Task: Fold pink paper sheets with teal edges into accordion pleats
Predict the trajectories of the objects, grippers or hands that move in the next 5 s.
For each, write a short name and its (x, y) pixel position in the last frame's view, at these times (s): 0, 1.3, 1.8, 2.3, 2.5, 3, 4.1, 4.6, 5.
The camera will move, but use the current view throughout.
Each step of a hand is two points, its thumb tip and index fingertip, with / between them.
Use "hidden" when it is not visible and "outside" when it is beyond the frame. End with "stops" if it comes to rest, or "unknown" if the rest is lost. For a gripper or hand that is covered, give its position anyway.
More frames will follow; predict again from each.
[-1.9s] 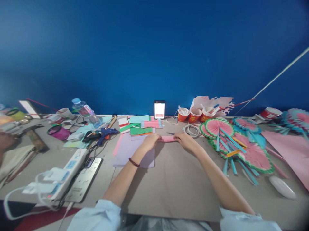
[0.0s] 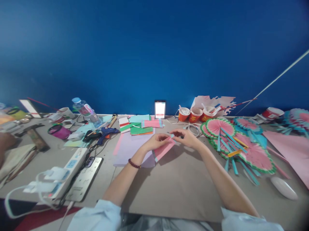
pleated pink paper with teal edges: (165, 147) (168, 145) (170, 138) (170, 135) (170, 135) (170, 135) (169, 145) (168, 147) (168, 149)
right hand: (173, 138)/(170, 134) (174, 134)/(174, 133) (173, 136)/(172, 130) (171, 134)/(172, 132) (172, 134)/(172, 133) (172, 134)/(172, 134) (175, 132)/(177, 132) (175, 132)/(177, 132) (172, 139)/(174, 136)

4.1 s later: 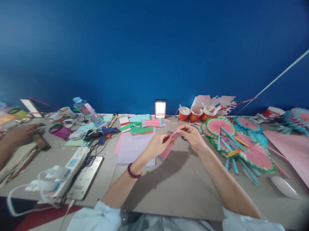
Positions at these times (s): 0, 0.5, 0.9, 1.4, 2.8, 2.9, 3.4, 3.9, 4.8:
pleated pink paper with teal edges: (169, 144) (169, 146) (169, 148) (171, 142) (172, 142) (172, 142) (173, 141) (173, 136) (175, 134)
right hand: (176, 131)/(178, 131) (176, 130)/(177, 131) (172, 137)/(175, 135) (177, 131)/(180, 131) (175, 134)/(175, 133) (175, 133)/(175, 133) (176, 132)/(176, 131) (176, 129)/(177, 128) (174, 132)/(174, 131)

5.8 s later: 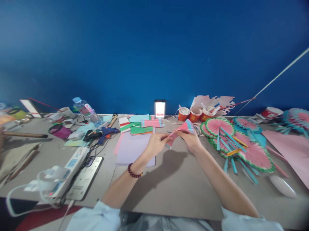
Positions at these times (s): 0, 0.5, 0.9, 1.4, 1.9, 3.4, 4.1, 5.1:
pleated pink paper with teal edges: (177, 133) (181, 131) (183, 129) (184, 129) (183, 129) (168, 134) (168, 141) (169, 139)
left hand: (173, 137)/(172, 145) (173, 137)/(175, 136) (173, 136)/(174, 139) (176, 140)/(178, 132) (171, 135)/(173, 128) (159, 135)/(161, 137) (158, 142)/(162, 142) (164, 141)/(161, 142)
right hand: (174, 131)/(175, 132) (179, 128)/(179, 128) (180, 128)/(180, 127) (182, 126)/(182, 125) (181, 126)/(181, 126) (175, 133)/(175, 134) (175, 141)/(175, 143) (176, 140)/(174, 141)

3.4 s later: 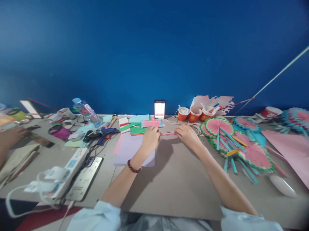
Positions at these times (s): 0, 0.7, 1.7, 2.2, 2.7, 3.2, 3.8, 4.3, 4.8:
pleated pink paper with teal edges: (168, 134) (168, 141) (169, 139) (169, 140) (170, 140) (170, 140) (170, 138) (168, 142) (169, 142)
left hand: (159, 135)/(161, 137) (158, 142)/(161, 142) (163, 141)/(161, 142) (161, 141)/(161, 142) (167, 144)/(166, 137) (173, 142)/(173, 139) (174, 139)/(175, 142) (175, 140)/(173, 144) (176, 139)/(175, 139)
right hand: (175, 133)/(175, 134) (175, 141)/(174, 143) (175, 140)/(174, 141) (177, 138)/(174, 138) (176, 135)/(172, 136) (174, 136)/(170, 135) (174, 136)/(171, 130) stops

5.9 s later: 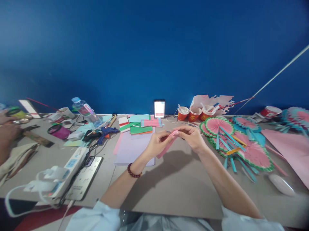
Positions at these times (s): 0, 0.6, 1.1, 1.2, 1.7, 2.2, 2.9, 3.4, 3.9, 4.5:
pleated pink paper with teal edges: (168, 142) (169, 142) (171, 137) (171, 137) (170, 139) (170, 140) (169, 139) (172, 137) (174, 134) (174, 134)
left hand: (175, 136)/(175, 141) (173, 134)/(168, 145) (172, 134)/(170, 143) (172, 134)/(172, 143) (175, 137)/(176, 136) (175, 137)/(175, 138) (173, 135)/(173, 137) (174, 136)/(174, 139) (174, 137)/(173, 138) (174, 135)/(173, 143)

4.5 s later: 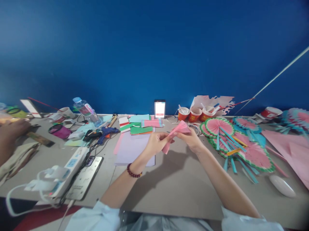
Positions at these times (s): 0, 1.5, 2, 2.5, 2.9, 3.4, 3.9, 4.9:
pleated pink paper with teal edges: (174, 134) (179, 130) (181, 130) (178, 133) (178, 135) (177, 137) (177, 137) (180, 137)
left hand: (175, 135)/(173, 143) (175, 137)/(177, 142) (177, 140)/(180, 139) (176, 141)/(178, 139) (174, 142)/(177, 139) (171, 146)/(177, 134) (172, 145)/(178, 137) (174, 145)/(179, 140)
right hand: (174, 133)/(173, 132) (173, 133)/(173, 136) (176, 130)/(177, 131) (181, 125)/(179, 126) (186, 121)/(184, 124) (184, 122)/(181, 126) (183, 122)/(181, 127) (186, 123)/(182, 127)

